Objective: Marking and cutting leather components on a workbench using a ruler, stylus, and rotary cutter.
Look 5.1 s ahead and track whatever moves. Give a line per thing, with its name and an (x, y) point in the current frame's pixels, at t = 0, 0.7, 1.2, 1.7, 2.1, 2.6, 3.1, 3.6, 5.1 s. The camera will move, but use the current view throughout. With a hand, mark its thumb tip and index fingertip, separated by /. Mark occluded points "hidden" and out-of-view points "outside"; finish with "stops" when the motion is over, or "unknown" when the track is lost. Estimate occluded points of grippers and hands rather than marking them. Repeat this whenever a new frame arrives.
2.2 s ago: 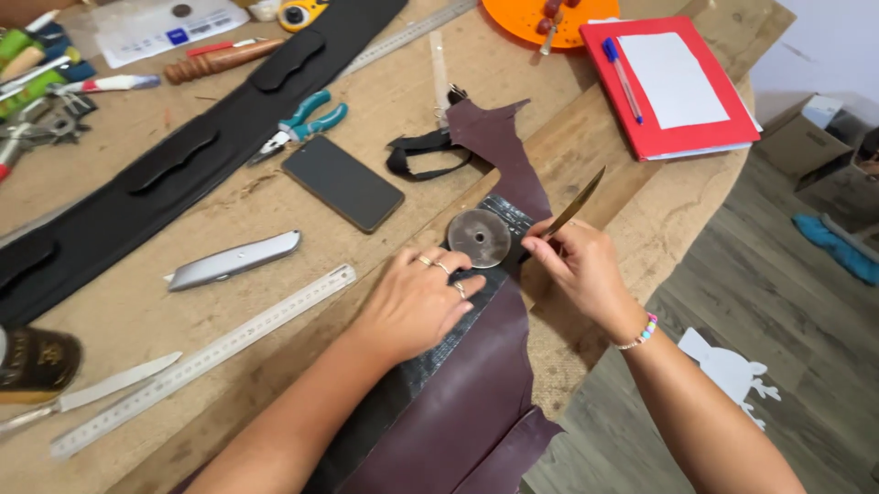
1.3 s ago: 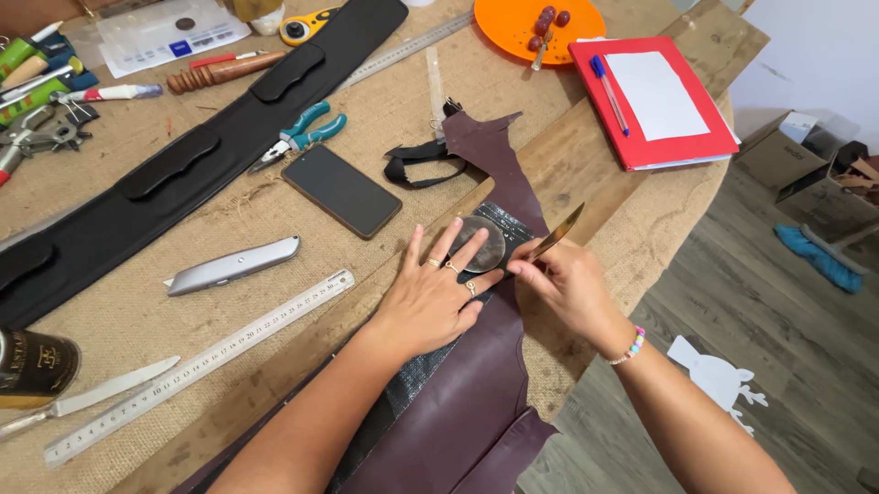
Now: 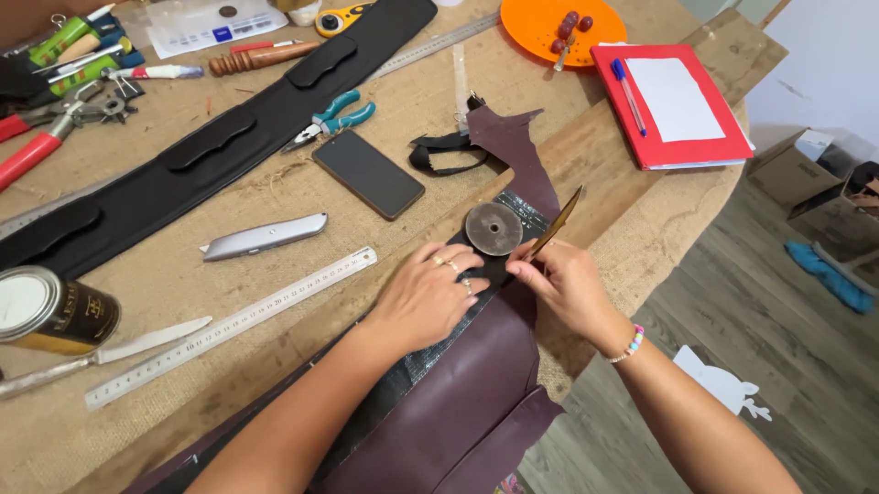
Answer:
long brass-coloured stylus tool: (552, 228) (562, 220) (559, 224) (562, 219) (563, 221) (522, 259) (519, 261) (499, 278) (492, 274)
left hand: (475, 297)/(486, 286) (463, 308)/(486, 282) (462, 308)/(487, 281) (462, 308)/(485, 282) (462, 309)/(485, 282) (466, 311)/(485, 284) (463, 308)/(479, 286) (455, 311)/(459, 297) (394, 368)/(417, 335)
right hand: (508, 266)/(512, 262) (519, 252)/(524, 247) (515, 254)/(520, 249) (523, 242)/(527, 239) (519, 249)/(525, 245) (483, 289)/(487, 284) (476, 290)/(480, 284) (458, 309)/(468, 308) (448, 312)/(456, 309)

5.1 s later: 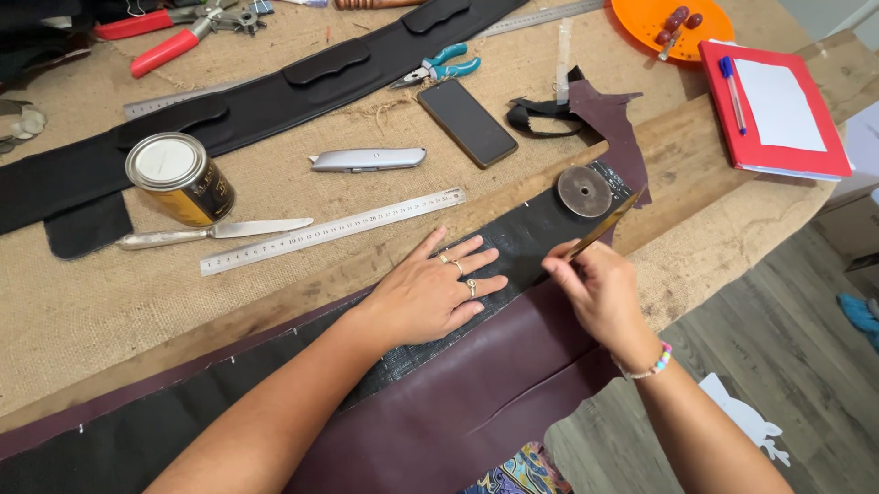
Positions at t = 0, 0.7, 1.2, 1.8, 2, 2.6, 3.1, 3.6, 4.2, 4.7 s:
long brass-coloured stylus tool: (596, 232) (527, 278) (543, 279) (522, 286) (500, 300) (446, 329) (448, 330) (369, 367) (403, 354) (327, 392)
left hand: (479, 306)/(503, 282) (482, 306)/(499, 285) (467, 328)/(470, 317) (422, 356)/(451, 339) (417, 352)/(448, 337) (411, 351)/(432, 321) (379, 371)/(404, 346) (370, 378)/(375, 369) (341, 395)/(355, 364) (312, 408)/(310, 400)
right hand: (545, 261)/(550, 261) (478, 309)/(485, 306) (478, 317)/(485, 318) (468, 317)/(471, 314) (448, 332)/(452, 329) (389, 367)/(406, 362) (396, 366)/(402, 358) (318, 412)/(328, 391) (347, 399)/(351, 386) (273, 445)/(283, 423)

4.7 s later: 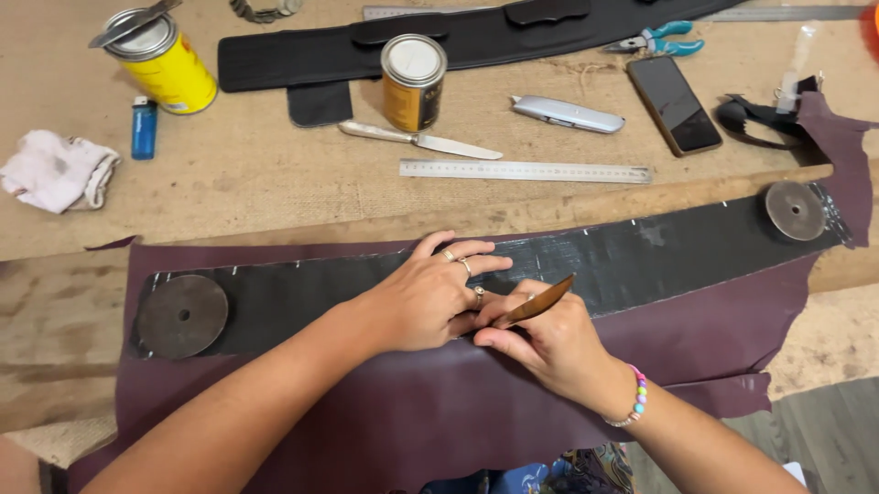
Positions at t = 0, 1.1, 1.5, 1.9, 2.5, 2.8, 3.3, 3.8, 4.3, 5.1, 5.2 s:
long brass-coloured stylus tool: (530, 307) (530, 281) (505, 305) (508, 308) (471, 300) (444, 299) (497, 297) (495, 297) (471, 307) (416, 306) (413, 293)
left hand: (480, 323)/(473, 316) (401, 356)/(408, 325) (395, 392)/(372, 343) (398, 389)/(373, 340) (393, 385)/(365, 339) (389, 384)/(361, 338) (389, 384)/(361, 338) (381, 383)/(349, 339) (381, 384)/(347, 339) (376, 382)/(341, 341) (374, 382)/(338, 342)
right hand: (472, 336)/(479, 321) (461, 326)/(456, 319) (452, 348)/(449, 342) (453, 347)/(446, 340) (425, 349)/(413, 341) (406, 350)/(396, 343) (450, 346)/(440, 337) (422, 341)/(406, 330) (412, 356)/(400, 349) (371, 359)/(356, 351) (363, 354)/(352, 347)

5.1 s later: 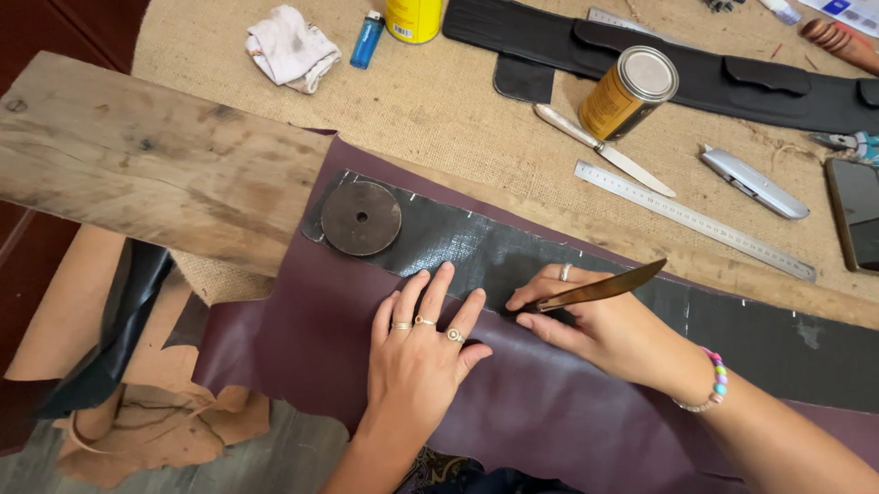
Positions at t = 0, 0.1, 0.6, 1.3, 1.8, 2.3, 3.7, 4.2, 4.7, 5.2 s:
long brass-coloured stylus tool: (591, 292) (595, 279) (543, 231) (534, 255) (545, 257) (599, 279) (554, 247) (392, 222) (358, 178) (333, 193)
left hand: (486, 346)/(480, 296) (485, 346)/(477, 295) (466, 341)/(450, 280) (444, 334)/(427, 268) (441, 333)/(427, 266) (436, 332)/(427, 265) (297, 256)/(301, 231) (310, 232)/(335, 179) stops
right hand: (526, 322)/(508, 309) (524, 314)/(506, 304) (484, 276)/(466, 278) (474, 293)/(464, 294) (491, 294)/(481, 298) (539, 312)/(524, 313) (546, 259)/(523, 246) (356, 252)/(357, 176) (295, 216)/(290, 218) (275, 225)/(271, 221)

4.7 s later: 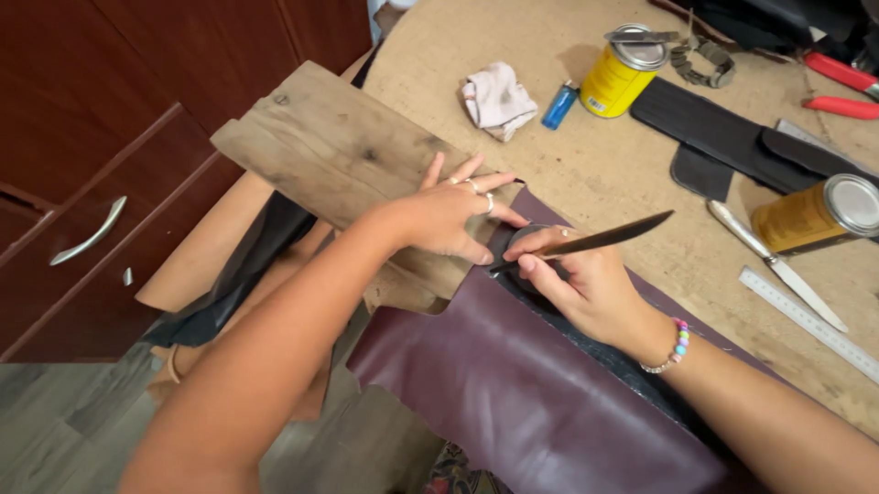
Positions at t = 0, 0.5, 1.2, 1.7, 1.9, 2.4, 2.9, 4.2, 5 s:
long brass-coloured stylus tool: (591, 242) (563, 248) (579, 255) (590, 266) (609, 276) (627, 290) (615, 309) (666, 335) (647, 328)
left hand: (490, 265)/(522, 222) (490, 267)/(523, 224) (490, 266)/(521, 227) (490, 265)/(523, 225) (489, 265)/(522, 226) (490, 266)/(521, 224) (509, 321)/(534, 317) (494, 313)/(527, 311) (491, 312)/(528, 310)
right hand: (520, 258)/(507, 257) (502, 262)/(491, 255) (520, 273)/(515, 271) (536, 280)/(529, 281) (553, 291)/(547, 295) (578, 314)/(569, 305) (572, 330)/(569, 322) (606, 353)/(600, 346) (603, 351)/(596, 343)

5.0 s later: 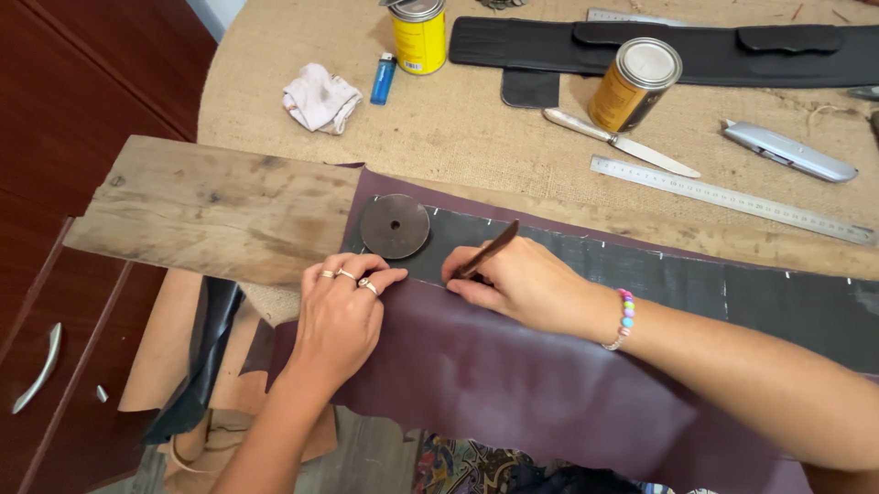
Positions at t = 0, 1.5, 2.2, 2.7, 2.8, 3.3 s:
long brass-coloured stylus tool: (485, 252) (695, 302) (847, 306) (510, 273) (428, 250) (437, 145)
left hand: (367, 294)/(402, 278) (363, 299)/(400, 274) (374, 301)/(399, 272) (470, 292)/(460, 267) (471, 296)/(456, 265) (445, 245)/(371, 204)
right hand: (451, 288)/(451, 284) (631, 329)/(618, 327) (736, 330)/(731, 342) (459, 262)/(453, 227) (396, 233)/(386, 197) (380, 165)/(372, 178)

